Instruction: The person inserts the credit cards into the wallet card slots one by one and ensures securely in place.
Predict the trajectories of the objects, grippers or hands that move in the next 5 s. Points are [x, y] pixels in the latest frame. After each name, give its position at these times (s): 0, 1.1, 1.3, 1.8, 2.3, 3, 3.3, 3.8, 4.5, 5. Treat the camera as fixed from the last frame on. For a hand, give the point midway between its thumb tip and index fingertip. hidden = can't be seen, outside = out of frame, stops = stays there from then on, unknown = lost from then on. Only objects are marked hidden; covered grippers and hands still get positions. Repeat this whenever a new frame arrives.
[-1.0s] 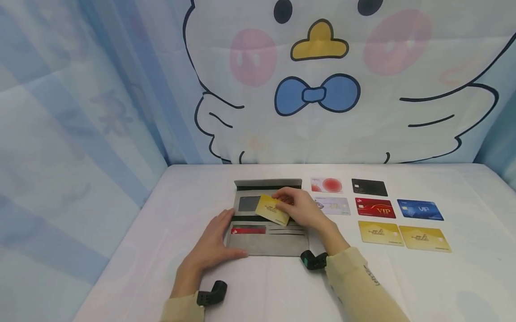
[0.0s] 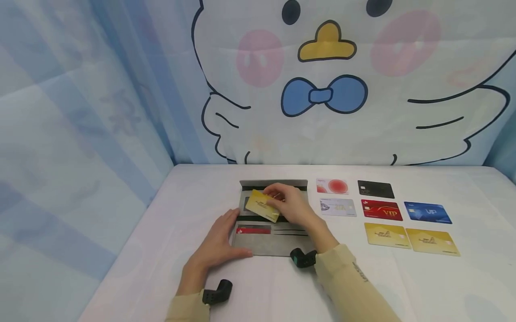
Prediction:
gold card: [264, 206] [256, 213] [255, 215] [255, 216] [255, 218] [254, 218] [252, 221] stops
right hand: [266, 197] [258, 204] [255, 206] [255, 208] [255, 209] [255, 210] [254, 214] [253, 216] stops

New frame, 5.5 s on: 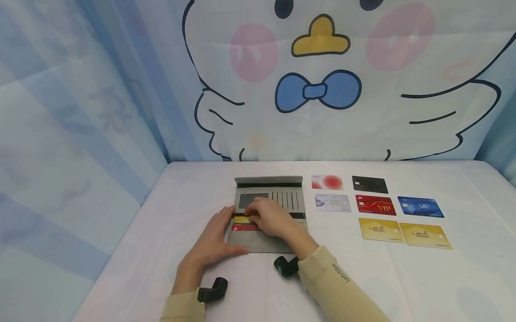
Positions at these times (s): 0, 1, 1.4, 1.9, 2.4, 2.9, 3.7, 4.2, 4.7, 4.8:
silver-white VIP card: [332, 203] [332, 203] [332, 203] [332, 203] [332, 203] [333, 203] [333, 200] [328, 195] [312, 200] [310, 200]
right hand: [248, 216] [265, 206] [280, 199] [312, 191] [325, 196] [327, 200] [330, 192] [329, 185] [311, 189] [309, 190]

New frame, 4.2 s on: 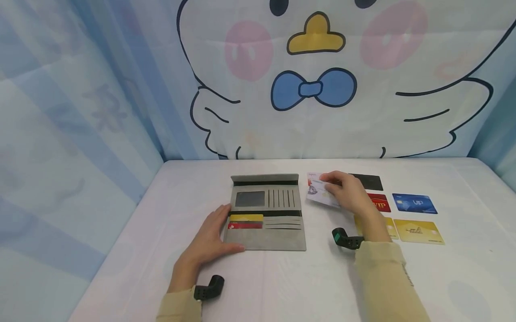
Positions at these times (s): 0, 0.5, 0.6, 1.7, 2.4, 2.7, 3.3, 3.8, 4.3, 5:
silver-white VIP card: [324, 193] [308, 198] [306, 198] [282, 215] [283, 218] [282, 221] [282, 222] stops
right hand: [325, 183] [308, 187] [306, 188] [281, 205] [280, 211] [280, 213] [281, 215] [281, 217] [281, 220] [279, 224]

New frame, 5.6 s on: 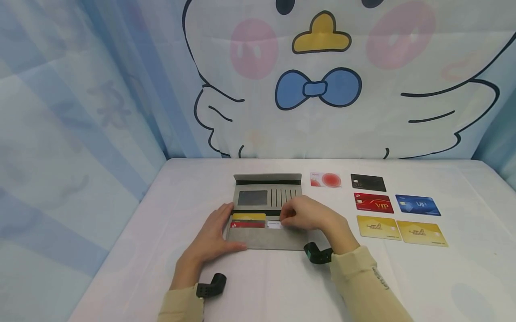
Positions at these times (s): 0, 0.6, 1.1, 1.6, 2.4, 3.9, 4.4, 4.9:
right hand: [283, 223] [283, 225] [285, 216] [310, 189] [351, 205] [360, 217] [360, 214] [360, 212]

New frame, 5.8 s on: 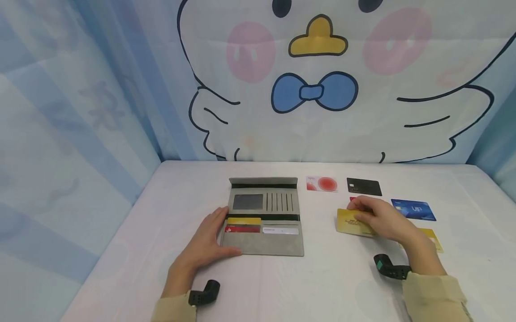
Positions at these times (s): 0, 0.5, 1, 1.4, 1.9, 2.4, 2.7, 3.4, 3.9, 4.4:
gold card: [358, 223] [345, 218] [324, 210] [314, 209] [301, 209] [285, 214] [282, 216] stops
right hand: [351, 211] [339, 206] [320, 200] [311, 199] [297, 200] [282, 204] [280, 206] [278, 208] stops

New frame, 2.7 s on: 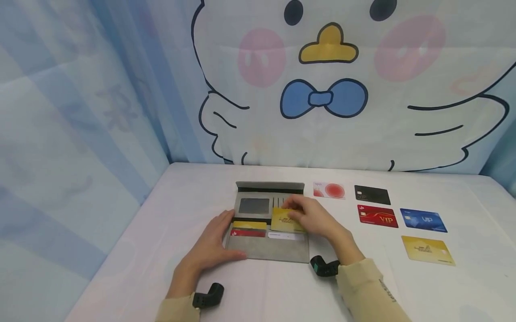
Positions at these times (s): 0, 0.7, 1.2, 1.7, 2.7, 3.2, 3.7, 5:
gold card: [289, 221] [286, 223] [287, 224] [287, 224] [286, 225] [286, 227] stops
right hand: [286, 211] [284, 213] [283, 215] [283, 215] [291, 220] [291, 224] [285, 224] [285, 229]

